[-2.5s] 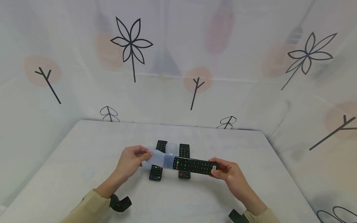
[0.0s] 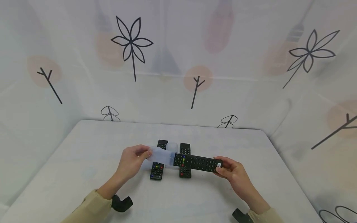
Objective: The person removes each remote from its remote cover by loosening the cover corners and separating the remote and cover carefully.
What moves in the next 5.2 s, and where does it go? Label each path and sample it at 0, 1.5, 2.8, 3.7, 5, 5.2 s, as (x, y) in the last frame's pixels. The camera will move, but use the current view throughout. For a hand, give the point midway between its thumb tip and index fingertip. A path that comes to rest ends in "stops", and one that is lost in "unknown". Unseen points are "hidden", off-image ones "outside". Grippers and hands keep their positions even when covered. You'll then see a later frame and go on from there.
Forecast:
black remote with white label: (197, 162) (215, 156) (223, 165) (219, 161) (215, 160) (215, 161)
translucent plastic remote cover: (160, 156) (154, 150) (170, 152) (189, 150) (198, 155) (197, 155)
left hand: (156, 153) (151, 147) (166, 148) (188, 146) (201, 146) (201, 146)
right hand: (220, 165) (240, 154) (243, 148) (235, 142) (227, 141) (226, 141)

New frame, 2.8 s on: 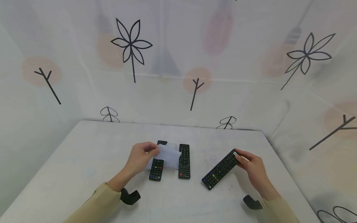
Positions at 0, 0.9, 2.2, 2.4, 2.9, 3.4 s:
black remote with white label: (221, 169) (218, 165) (214, 164) (213, 165) (211, 165) (209, 166)
translucent plastic remote cover: (168, 155) (187, 154) (196, 159) stops
left hand: (164, 151) (186, 149) (200, 150) stops
right hand: (242, 153) (234, 146) (226, 145) (225, 145) (221, 146) (217, 148)

